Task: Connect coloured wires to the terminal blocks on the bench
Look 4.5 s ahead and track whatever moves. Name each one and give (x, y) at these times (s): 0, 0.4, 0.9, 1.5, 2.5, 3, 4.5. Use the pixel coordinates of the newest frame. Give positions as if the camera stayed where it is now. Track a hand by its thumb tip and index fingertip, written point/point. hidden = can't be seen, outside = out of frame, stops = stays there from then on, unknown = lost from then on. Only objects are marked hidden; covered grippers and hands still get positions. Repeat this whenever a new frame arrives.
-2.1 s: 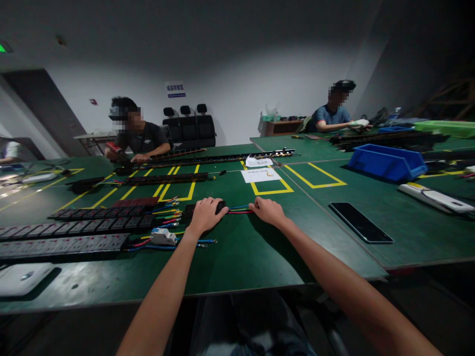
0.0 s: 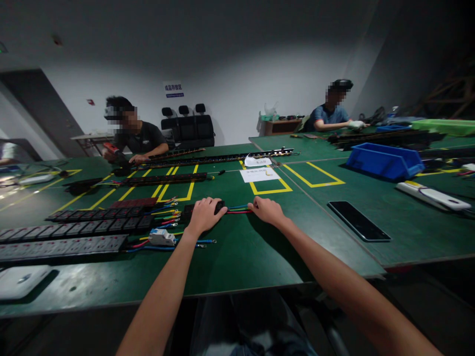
right hand: (249, 205)/(255, 207) (249, 205)/(255, 207) (249, 205)/(255, 207) (249, 205)/(255, 207) (243, 201)/(243, 199) (249, 203)/(250, 199) (251, 193)/(253, 194)

